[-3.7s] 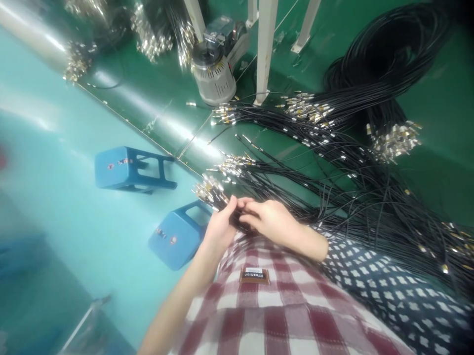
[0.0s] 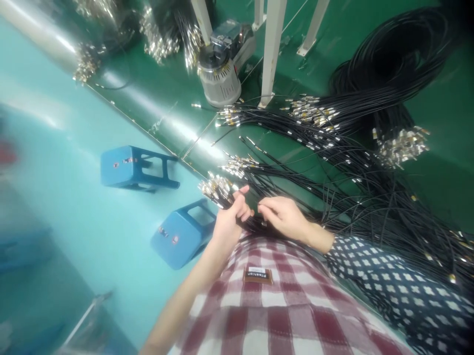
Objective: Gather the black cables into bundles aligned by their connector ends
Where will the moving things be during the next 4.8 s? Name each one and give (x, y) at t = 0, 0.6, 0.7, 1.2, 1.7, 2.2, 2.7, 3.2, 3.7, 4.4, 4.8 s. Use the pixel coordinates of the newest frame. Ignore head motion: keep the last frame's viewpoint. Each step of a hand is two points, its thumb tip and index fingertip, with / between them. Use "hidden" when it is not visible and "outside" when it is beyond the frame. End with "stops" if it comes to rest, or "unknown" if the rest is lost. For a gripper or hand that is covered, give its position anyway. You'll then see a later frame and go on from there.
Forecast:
single black cable: hidden hidden (248, 178) (281, 222) (257, 215) (263, 203) hidden hidden hidden hidden hidden
single black cable: hidden hidden hidden hidden hidden hidden (275, 169) (283, 192) (266, 206) (252, 207) hidden
left hand: (243, 195)/(247, 190) (234, 202)/(239, 210) (233, 202)/(237, 210) (239, 197)/(242, 196) (250, 198)/(244, 203) (243, 192)/(246, 193) (235, 194)/(235, 209) (242, 194)/(242, 189) (252, 197)/(248, 201) (246, 193)/(250, 194) (238, 194)/(241, 203)
right hand: (259, 209)/(261, 218) (250, 189)/(253, 191) (247, 183)/(249, 184) (286, 230)/(290, 233) (257, 218)/(263, 222) (263, 215)/(265, 227) (276, 169)/(277, 170) (288, 193)/(287, 198) (271, 212)/(270, 211) (258, 213)/(259, 219) (262, 175)/(262, 176)

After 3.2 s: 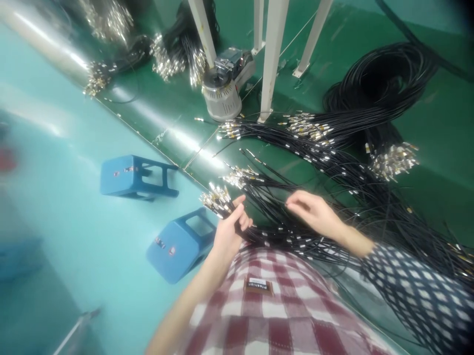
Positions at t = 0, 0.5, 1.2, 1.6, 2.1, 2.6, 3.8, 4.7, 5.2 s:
single black cable: (284, 203) (267, 217) (253, 219) hidden hidden hidden hidden hidden hidden
single black cable: hidden hidden hidden hidden hidden (258, 191) (253, 210) (265, 221) (253, 209)
left hand: (243, 205)/(244, 200) (253, 209)/(249, 212) (247, 205)/(251, 205) (240, 206)/(242, 214) (249, 207)/(252, 207) (241, 206)/(239, 221) (248, 206)/(254, 207) (256, 214)/(254, 213) (254, 215)/(256, 207)
right hand: (288, 205)/(288, 209) (272, 224)/(271, 223) (259, 224)/(260, 231) (262, 186)/(262, 187) (250, 216)/(251, 225) (257, 196)/(259, 198) (253, 210)/(255, 220) (269, 228)/(268, 233) (251, 213)/(252, 233)

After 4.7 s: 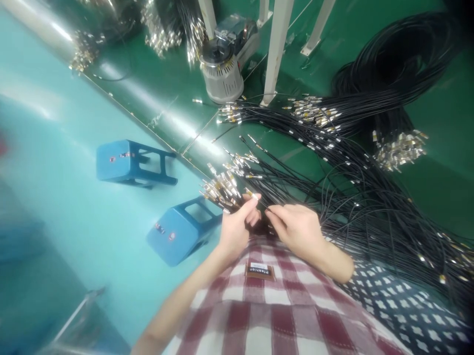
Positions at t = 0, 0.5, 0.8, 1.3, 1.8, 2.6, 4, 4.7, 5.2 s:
bundle of black cables with metal connectors: (235, 206) (233, 203) (230, 210) (229, 206) (235, 204) (242, 204) (246, 208) (247, 208) (252, 212)
single black cable: (265, 207) (254, 194) hidden hidden hidden hidden hidden hidden hidden
single black cable: hidden hidden (265, 185) (265, 197) (278, 217) (287, 217) (279, 212) (283, 212) (285, 217)
left hand: (257, 199)/(255, 199) (255, 200)/(257, 193) (244, 198)/(249, 203) (246, 197)/(245, 197) (256, 198)/(253, 200) (267, 205)/(260, 205) (273, 207)/(269, 212) (273, 205)/(267, 212) (280, 215)/(280, 212)
right hand: (269, 214)/(268, 219) (252, 198)/(252, 219) (260, 188)/(262, 200) (264, 200)/(267, 213) (287, 229)/(294, 234) (294, 231)/(294, 228) (279, 212)/(282, 225) (287, 219)/(284, 223) (288, 219)/(284, 232)

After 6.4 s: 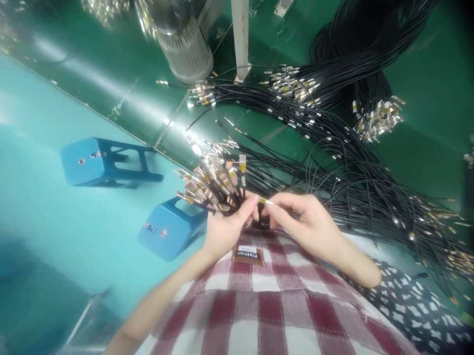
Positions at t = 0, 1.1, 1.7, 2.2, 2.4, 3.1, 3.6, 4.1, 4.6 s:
bundle of black cables with metal connectors: (228, 201) (229, 198) (227, 204) (226, 201) (224, 202) (233, 200) (232, 195) (237, 196) (236, 199)
single black cable: (267, 203) (268, 202) (265, 204) (266, 210) (265, 207) (264, 203) (264, 201) (278, 206) (273, 206)
left hand: (256, 196)/(254, 208) (257, 195)/(255, 208) (255, 203)/(256, 200) (254, 201)/(255, 201) (254, 202)/(259, 199) (259, 200)/(260, 203) (256, 188)/(258, 195) (262, 192)/(260, 194) (266, 196)/(265, 198)
right hand: (268, 206)/(267, 220) (263, 207)/(266, 216) (265, 209)/(263, 214) (273, 217)/(272, 223) (269, 210)/(267, 222) (267, 206)/(269, 217) (268, 206)/(268, 217) (293, 204)/(278, 205) (277, 210)/(273, 222)

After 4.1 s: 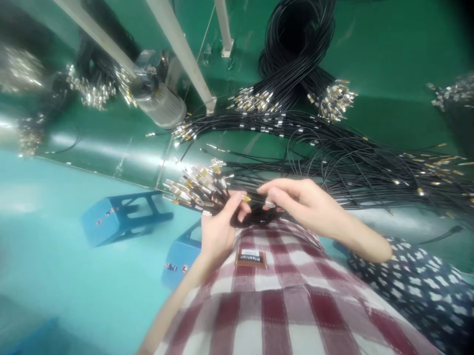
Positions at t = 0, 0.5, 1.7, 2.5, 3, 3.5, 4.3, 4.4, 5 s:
bundle of black cables with metal connectors: (221, 203) (222, 206) (226, 206) (222, 196) (207, 207) (196, 222) (198, 215) stops
single black cable: (258, 201) (254, 203) (260, 206) (259, 198) (224, 198) hidden hidden hidden hidden
single black cable: hidden hidden hidden hidden hidden (236, 187) (248, 204) (251, 207) (250, 216)
left hand: (240, 194)/(241, 196) (244, 196)/(247, 198) (252, 201)/(254, 210) (240, 191)/(239, 205) (219, 198)/(226, 199) (201, 208)/(209, 217) (209, 200)/(213, 193) (211, 199)/(217, 196) (210, 198)/(217, 199)
right hand: (267, 195)/(260, 200) (258, 205)/(260, 216) (260, 208)/(261, 223) (266, 202)/(265, 217) (229, 206)/(238, 217) (235, 193)/(241, 188) (265, 204)/(268, 211) (268, 208)/(271, 214) (263, 214)/(270, 218)

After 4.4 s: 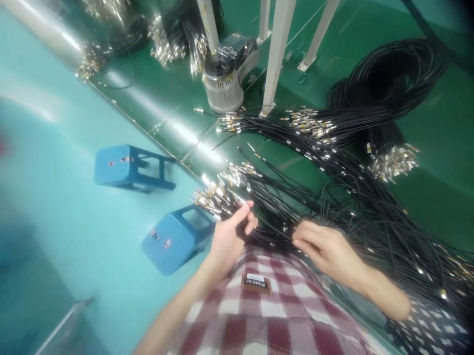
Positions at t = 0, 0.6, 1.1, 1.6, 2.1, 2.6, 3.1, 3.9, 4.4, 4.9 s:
single black cable: (281, 232) (279, 242) (279, 241) hidden hidden hidden hidden hidden hidden hidden
single black cable: hidden hidden hidden (262, 197) (285, 217) (279, 222) (285, 225) hidden hidden hidden
single black cable: hidden hidden hidden hidden hidden hidden hidden (261, 193) (274, 218) (275, 210)
left hand: (247, 206)/(252, 204) (248, 206)/(252, 208) (245, 205)/(249, 206) (240, 204)/(245, 213) (242, 208)/(244, 203) (250, 208)/(249, 213) (245, 206)/(243, 213) (233, 208)/(236, 220) (251, 207)/(254, 205) (247, 207)/(250, 205)
right hand: (297, 241)/(294, 246) (290, 245)/(293, 251) (287, 248)/(290, 252) (256, 202)/(261, 213) (291, 222)/(289, 232) (281, 231)/(283, 233) (301, 239)/(299, 237) (259, 196)/(265, 202) (272, 222)/(274, 225) (286, 224)/(281, 218)

